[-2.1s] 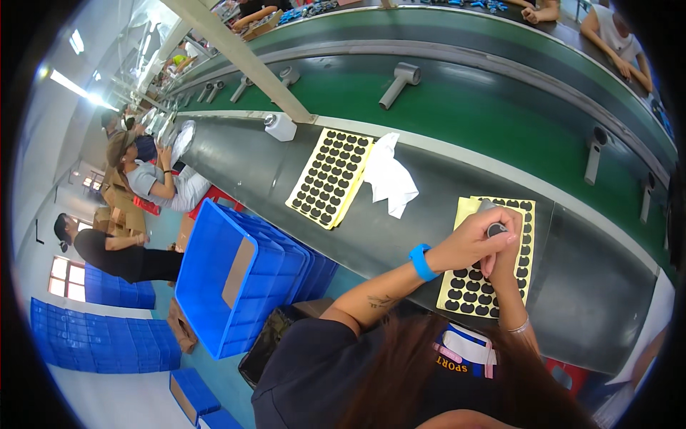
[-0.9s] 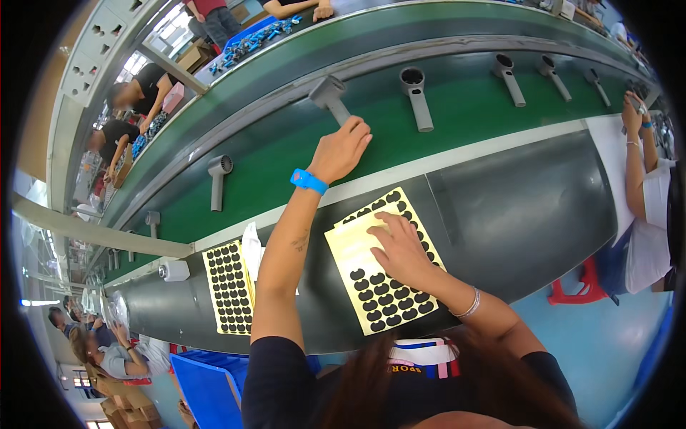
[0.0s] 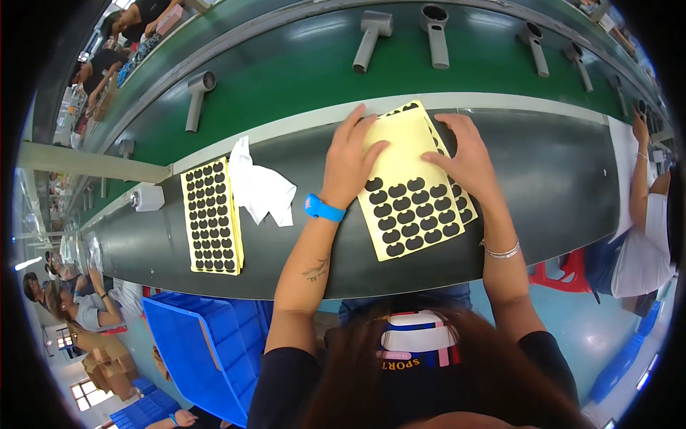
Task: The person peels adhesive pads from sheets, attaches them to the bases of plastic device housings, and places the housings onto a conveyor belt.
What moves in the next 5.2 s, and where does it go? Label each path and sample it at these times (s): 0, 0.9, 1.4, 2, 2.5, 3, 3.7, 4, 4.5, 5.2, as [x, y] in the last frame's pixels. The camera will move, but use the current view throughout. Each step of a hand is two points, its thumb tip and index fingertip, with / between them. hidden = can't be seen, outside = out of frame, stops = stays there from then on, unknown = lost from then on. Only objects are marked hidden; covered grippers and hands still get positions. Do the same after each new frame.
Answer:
gray plastic housing: [435, 32] [435, 32] [435, 32] [435, 32] [386, 29] [389, 35] [394, 223] [392, 229] [398, 227] [399, 230]
half-used yellow sheet of black pads: [405, 182] [406, 176] [399, 184] [388, 195] stops
stack of yellow sheets of black pads: [422, 169] [417, 173] [419, 216] stops
black adhesive pad: hidden hidden hidden [442, 137] [440, 125] [404, 176] [423, 257] stops
left hand: [385, 148]/[374, 119] [413, 196]/[396, 135] unknown
right hand: [431, 152]/[442, 120] [410, 171]/[405, 159] [398, 167]/[396, 161] [449, 137]/[455, 130] [447, 127]/[453, 119] [412, 180]/[415, 170] [444, 252]/[467, 223] [439, 255]/[460, 229] [440, 258]/[462, 230] [439, 261]/[460, 234]

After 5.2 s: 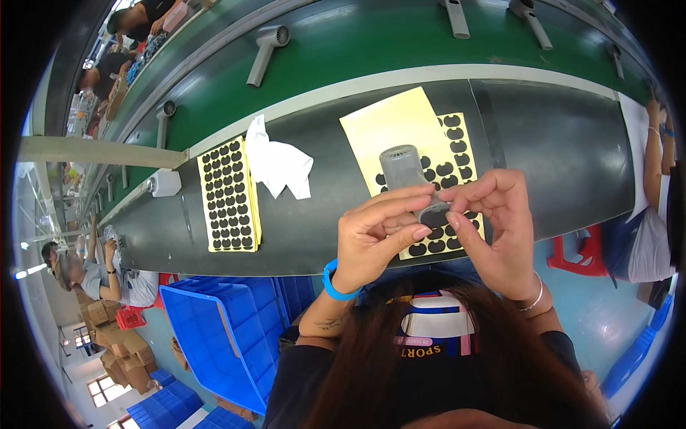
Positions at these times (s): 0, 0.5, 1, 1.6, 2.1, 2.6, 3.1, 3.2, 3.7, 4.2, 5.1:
gray plastic housing: [411, 180] [408, 180] [411, 180] [406, 183] [365, 160] [328, 13] [314, 23] stops
gray plastic housing: [454, 16] [454, 16] [454, 16] [454, 16] [454, 16] [454, 16] [454, 16] [454, 16] [384, 74] [420, 169] [424, 170]
half-used yellow sheet of black pads: [400, 158] [400, 158] [400, 158] [400, 158] [400, 158] [400, 158] [416, 143] [412, 148] stops
black adhesive pad: [434, 218] [432, 218] [434, 221] [429, 223] [372, 190] [349, 42] hidden hidden hidden hidden hidden
black adhesive pad: hidden hidden hidden hidden hidden hidden hidden hidden [467, 156] [446, 211] [447, 214]
left hand: [422, 229]/[424, 197] [422, 228]/[425, 201] [425, 229]/[428, 204] [419, 228]/[421, 202] [378, 195]/[380, 164] [362, 45]/[358, 32] [382, 40]/[365, 38] [386, 43]/[366, 43] [363, 83]/[350, 50] [436, 228]/[440, 184] [436, 228]/[440, 186]
right hand: [454, 219]/[472, 189] [453, 220]/[471, 190] [456, 218]/[471, 190] [458, 216]/[470, 188] [410, 192]/[397, 154] [443, 163]/[444, 146] [444, 162]/[445, 155] [441, 163]/[441, 154] [475, 161]/[481, 150] [459, 216]/[483, 186] [459, 219]/[485, 185]

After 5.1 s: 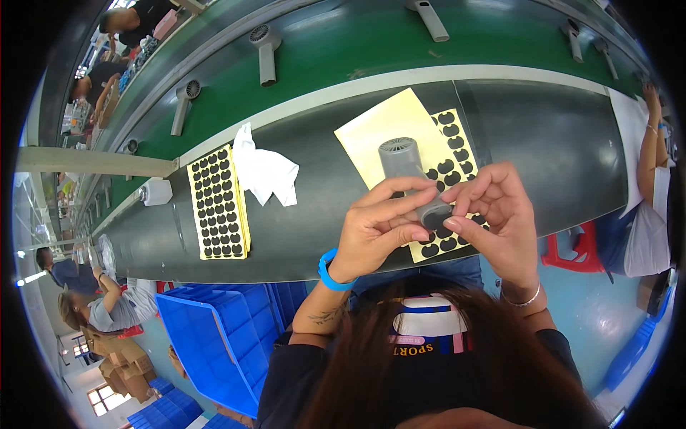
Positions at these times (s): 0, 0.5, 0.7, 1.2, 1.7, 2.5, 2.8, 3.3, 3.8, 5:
gray plastic housing: [409, 176] [411, 175] [408, 175] [410, 175] [411, 174] [293, 14] [307, 23] [259, 45] [213, 74] [213, 74]
gray plastic housing: [429, 18] [429, 18] [429, 18] [429, 18] [429, 18] [429, 18] [429, 18] [336, 3] [386, 163] [407, 187]
black adhesive pad: [435, 220] [436, 218] [425, 218] [431, 217] [435, 219] [306, 45] hidden hidden hidden hidden
black adhesive pad: hidden hidden hidden hidden hidden hidden hidden [430, 165] [449, 199] [430, 227]
left hand: [424, 234]/[428, 191] [420, 230]/[430, 193] [411, 227]/[421, 193] [418, 227]/[426, 195] [421, 228]/[429, 198] [324, 45]/[319, 37] [318, 57]/[323, 48] [339, 30]/[348, 15] [398, 205]/[389, 161] [425, 245]/[425, 199]
right hand: [447, 224]/[474, 190] [444, 223]/[467, 189] [441, 223]/[461, 191] [446, 221]/[466, 185] [451, 215]/[473, 186] [412, 177]/[411, 164] [419, 177]/[421, 170] [432, 171]/[436, 166] [457, 201]/[462, 191] [446, 228]/[469, 204]

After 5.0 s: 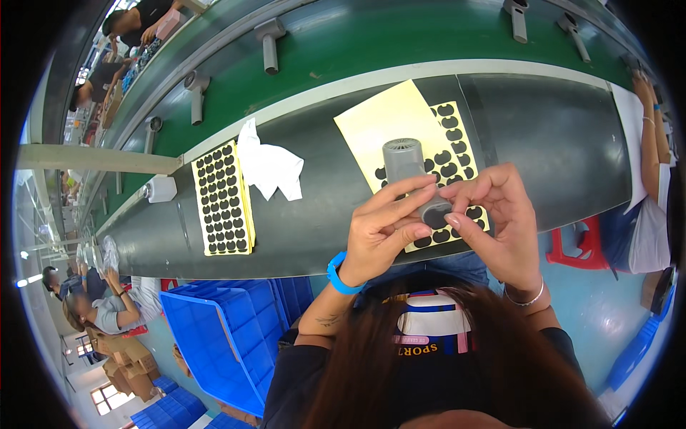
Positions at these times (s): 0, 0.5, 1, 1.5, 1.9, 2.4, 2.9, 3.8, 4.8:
gray plastic housing: [411, 176] [408, 175] [417, 175] [410, 178] [376, 167] [376, 162] [319, 44] [248, 59] [248, 59]
gray plastic housing: [518, 18] [518, 18] [518, 18] [518, 18] [518, 18] [518, 18] [518, 18] [518, 18] outside
black adhesive pad: [435, 218] [433, 218] [442, 216] [432, 209] [368, 185] [375, 192] [333, 71] hidden hidden
left hand: [429, 237]/[430, 190] [425, 229]/[427, 190] [432, 224]/[437, 191] [421, 216]/[425, 185] [368, 193]/[376, 162] [390, 194]/[384, 174] [348, 66]/[347, 59] [460, 32]/[432, 19] outside
right hand: [451, 219]/[473, 194] [450, 218]/[471, 194] [466, 211]/[481, 185] [469, 189]/[491, 163] [453, 165]/[451, 153] [450, 162]/[447, 152] [436, 164]/[441, 158] [468, 148]/[468, 144] [485, 126]/[484, 123]

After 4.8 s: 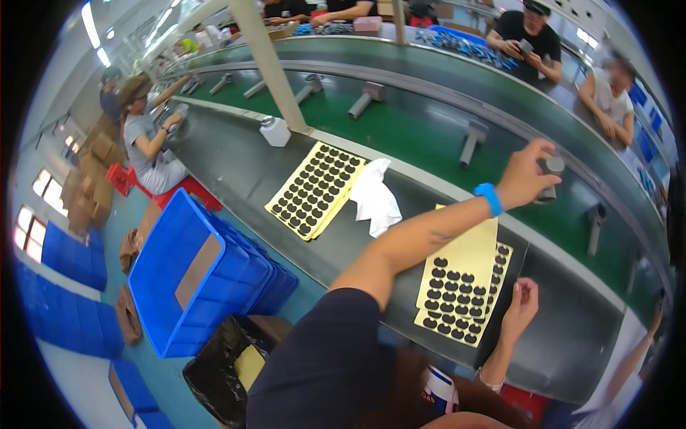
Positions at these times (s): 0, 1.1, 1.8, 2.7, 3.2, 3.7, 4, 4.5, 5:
gray plastic housing: [550, 175] [474, 272] [476, 269] [478, 270] [479, 268] [472, 257] [468, 249] [507, 152] [507, 157]
black adhesive pad: hidden [473, 310] [473, 306] [474, 307] [478, 309] [466, 290] [443, 275] [492, 192] hidden
left hand: [554, 182]/[550, 162] [455, 316]/[480, 290] [461, 311]/[483, 291] [461, 309]/[480, 297] [464, 312]/[482, 299] [460, 289]/[478, 277] [444, 283]/[458, 270] [494, 196]/[499, 191] [484, 183]/[498, 178]
right hand: [518, 284]/[519, 281] [480, 315]/[499, 305] [482, 313]/[503, 302] [482, 314]/[504, 303] [486, 313]/[512, 303] [501, 303]/[515, 297] [461, 298]/[477, 277] [453, 299]/[471, 279] [455, 298]/[472, 278]

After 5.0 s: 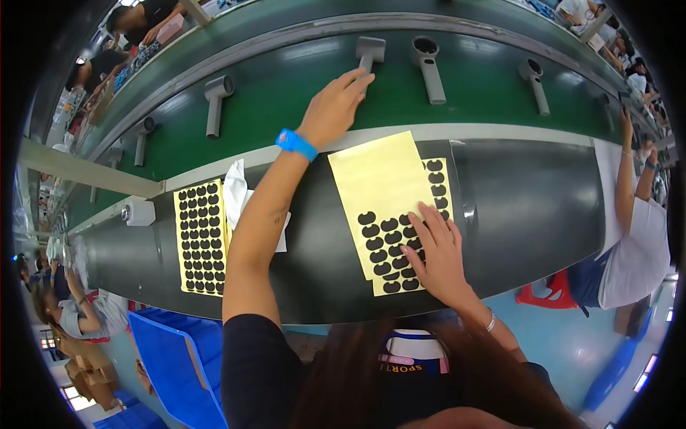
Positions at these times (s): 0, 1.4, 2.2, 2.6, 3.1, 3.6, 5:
gray plastic housing: [367, 63] [324, 73] stops
gray plastic housing: [429, 68] [429, 68] [412, 202] [408, 243] stops
black adhesive pad: hidden [402, 220] [467, 233] [428, 276] stops
left hand: [362, 104]/[375, 89] [405, 111]/[384, 102] [399, 218]/[404, 186] [409, 275]/[419, 245] [417, 286]/[428, 248] [420, 280]/[429, 248] [420, 281]/[427, 245]
right hand: [409, 249]/[414, 218] [410, 219]/[416, 215] [475, 236]/[499, 220] [441, 275]/[464, 255] [441, 275]/[466, 258] [444, 272]/[469, 256] [444, 274]/[469, 252]

